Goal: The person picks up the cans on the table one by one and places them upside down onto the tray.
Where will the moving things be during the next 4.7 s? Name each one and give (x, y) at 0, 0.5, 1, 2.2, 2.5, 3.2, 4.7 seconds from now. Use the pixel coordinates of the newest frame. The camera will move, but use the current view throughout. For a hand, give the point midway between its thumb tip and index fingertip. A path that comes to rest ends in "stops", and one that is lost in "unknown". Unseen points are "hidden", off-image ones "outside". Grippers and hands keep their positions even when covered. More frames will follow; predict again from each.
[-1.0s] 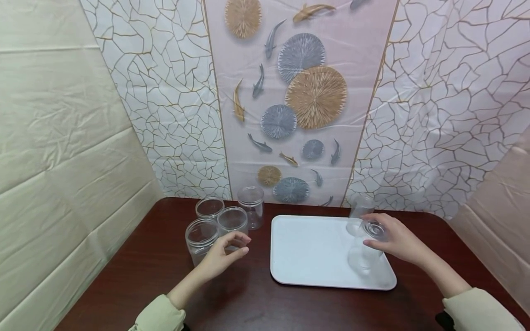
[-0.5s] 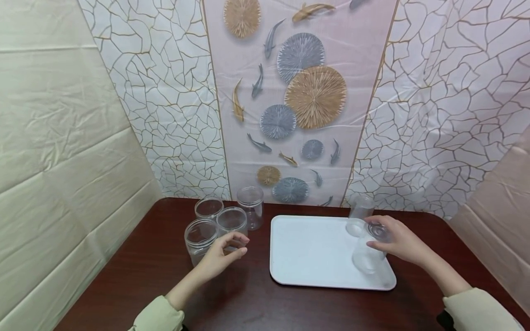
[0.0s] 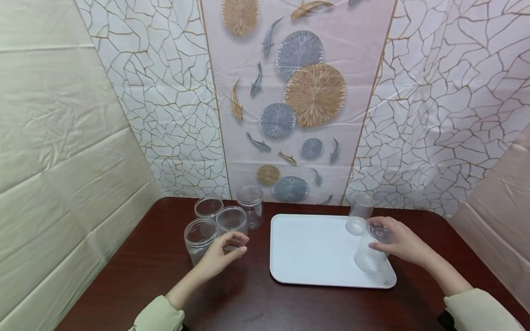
left hand: (253, 243) (252, 242) (251, 242) (253, 232) (255, 227) (254, 214) (222, 191)
right hand: (371, 233) (371, 235) (373, 236) (365, 223) (362, 221) (345, 222) (332, 234)

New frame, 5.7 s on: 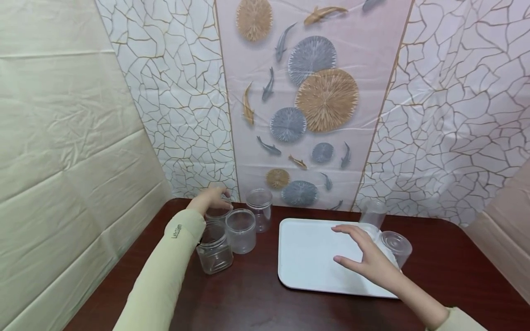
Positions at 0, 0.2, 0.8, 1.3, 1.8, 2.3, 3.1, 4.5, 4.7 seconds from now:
wide clear plastic jar: (218, 218) (218, 218) (221, 217) (222, 217) (221, 214) (219, 210) (222, 203) (222, 196) (229, 198)
left hand: (236, 201) (237, 202) (235, 205) (234, 203) (233, 201) (233, 196) (233, 193) (226, 192) (233, 194)

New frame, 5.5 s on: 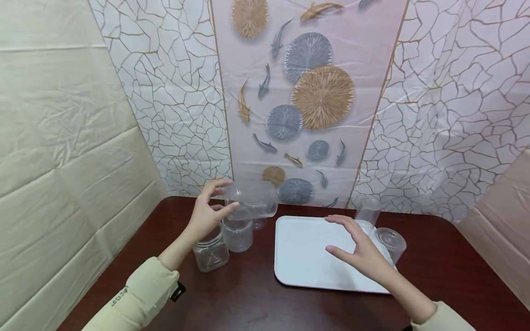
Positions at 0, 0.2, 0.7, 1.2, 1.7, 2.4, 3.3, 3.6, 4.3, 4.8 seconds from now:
wide clear plastic jar: (251, 200) (256, 202) (266, 203) (277, 206) (289, 211) (297, 224) (304, 232) (306, 230) (314, 224) (317, 220)
left hand: (241, 193) (242, 194) (249, 195) (258, 196) (271, 199) (280, 210) (281, 228) (280, 236) (269, 251) (261, 255)
right hand: (330, 231) (330, 226) (332, 219) (330, 213) (325, 209) (322, 215) (327, 218) (328, 216) (330, 210) (326, 205)

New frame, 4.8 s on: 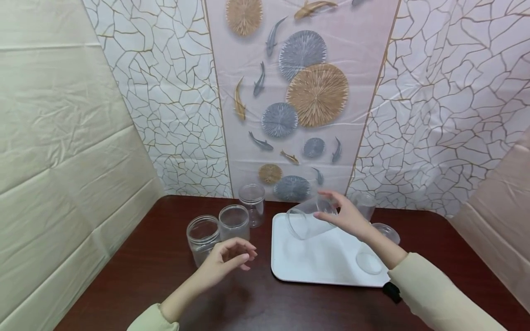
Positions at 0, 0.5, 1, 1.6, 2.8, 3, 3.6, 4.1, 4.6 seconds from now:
wide clear plastic jar: (312, 217) (318, 209) (328, 207) (327, 211) (328, 217) stops
right hand: (321, 202) (323, 193) (327, 190) (326, 189) (325, 200) (325, 200) (325, 200) (324, 199) (325, 195)

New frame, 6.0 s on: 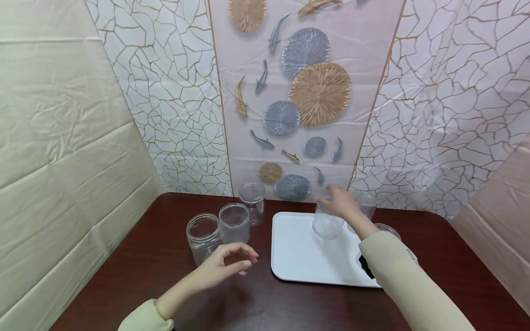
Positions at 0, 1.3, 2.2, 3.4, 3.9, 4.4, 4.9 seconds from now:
left hand: (259, 259) (262, 242) (256, 211) stops
right hand: (327, 191) (319, 222) (319, 241) (314, 249) (311, 251) stops

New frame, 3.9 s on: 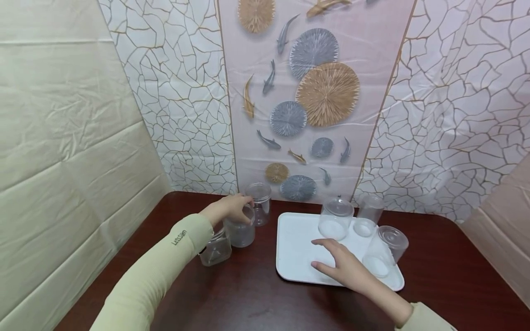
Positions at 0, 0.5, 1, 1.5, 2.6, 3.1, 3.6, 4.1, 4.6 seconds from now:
frosted clear plastic jar: (240, 226) (241, 226) (242, 223) (252, 224) (274, 205) (287, 208) (289, 211) (298, 221) (298, 223)
left hand: (258, 214) (258, 214) (259, 213) (267, 215) (276, 199) (278, 196) (277, 199) (283, 205) (284, 209)
right hand: (316, 252) (314, 251) (314, 250) (313, 248) (316, 235) (323, 227) (326, 220) (325, 216) (320, 217)

